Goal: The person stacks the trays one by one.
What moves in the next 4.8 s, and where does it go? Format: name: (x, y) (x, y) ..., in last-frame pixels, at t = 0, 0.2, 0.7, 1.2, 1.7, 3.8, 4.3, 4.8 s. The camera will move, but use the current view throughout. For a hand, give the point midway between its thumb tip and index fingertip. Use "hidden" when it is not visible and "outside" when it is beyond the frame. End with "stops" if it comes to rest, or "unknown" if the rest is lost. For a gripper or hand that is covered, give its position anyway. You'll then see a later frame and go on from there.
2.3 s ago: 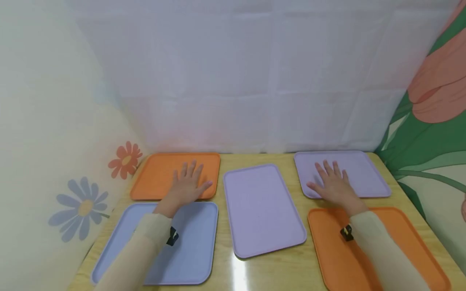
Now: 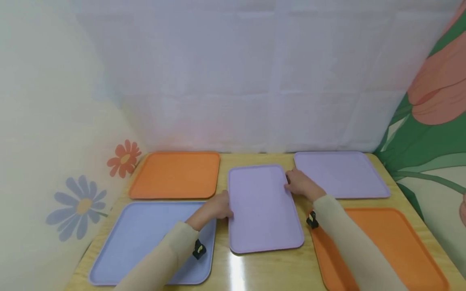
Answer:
orange tray: (374, 247) (374, 247) (374, 247) (374, 247) (374, 247) hidden hidden (308, 180)
left hand: (215, 205) (215, 203) (216, 201) (215, 201) (216, 201) (216, 200) (216, 200) (219, 196)
right hand: (271, 183) (272, 184) (281, 177) (317, 186) (343, 196) unknown

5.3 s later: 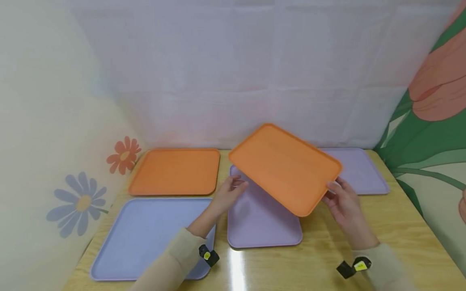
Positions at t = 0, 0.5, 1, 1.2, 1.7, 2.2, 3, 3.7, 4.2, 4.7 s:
orange tray: (285, 167) (271, 163) (267, 164) (265, 167) (268, 185) (264, 189) (263, 193) (262, 198) stops
left hand: (229, 180) (229, 174) (221, 172) (217, 172) (217, 181) (215, 185) (214, 188) (213, 192) (215, 196) (215, 197)
right hand: (311, 177) (293, 183) (287, 182) (291, 181) (285, 174) (281, 175) (278, 178) (277, 183) (275, 186) (274, 188)

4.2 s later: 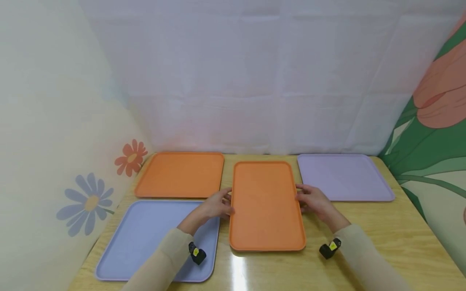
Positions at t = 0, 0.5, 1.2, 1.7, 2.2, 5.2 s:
right hand: (278, 190) (277, 192) (289, 189) (324, 181) (356, 179) unknown

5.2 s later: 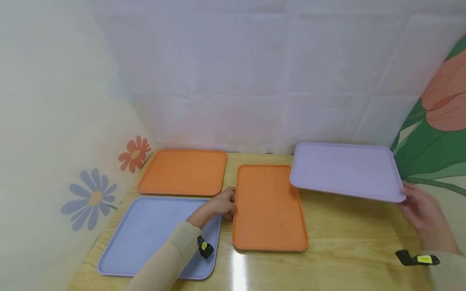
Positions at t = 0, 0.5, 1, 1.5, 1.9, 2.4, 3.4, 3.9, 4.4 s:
lavender tray: hidden hidden (305, 176) (296, 181) (295, 180) (285, 171) (282, 170) (281, 186) (279, 198)
left hand: (223, 199) (226, 187) (228, 176) (229, 178) (229, 181) (227, 180) (228, 185) (223, 176) (228, 183)

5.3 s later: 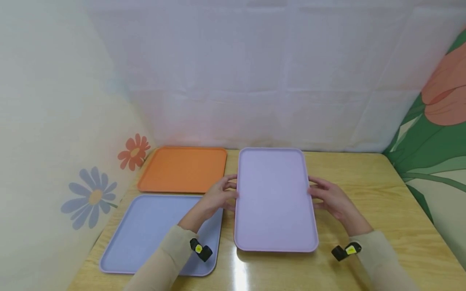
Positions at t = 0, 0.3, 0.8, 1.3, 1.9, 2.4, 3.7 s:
left hand: (225, 184) (223, 183) (222, 182) (223, 183) (224, 186) (223, 188) (147, 193)
right hand: (291, 181) (288, 181) (285, 180) (283, 181) (283, 185) (283, 188) (282, 190)

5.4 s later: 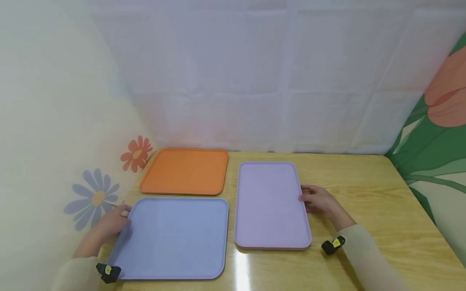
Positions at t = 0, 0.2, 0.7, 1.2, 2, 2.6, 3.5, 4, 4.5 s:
light blue tray: (173, 237) (172, 234) (174, 214) (208, 188) (245, 176) (253, 173) (263, 191) (265, 199) (267, 197)
left hand: (117, 214) (117, 211) (112, 203) (145, 190) (185, 184) (197, 185) (208, 186) (216, 187) (218, 186)
right hand: (283, 192) (283, 192) (284, 192) (286, 185) (267, 188) (269, 184) (282, 186) (280, 187) (284, 184)

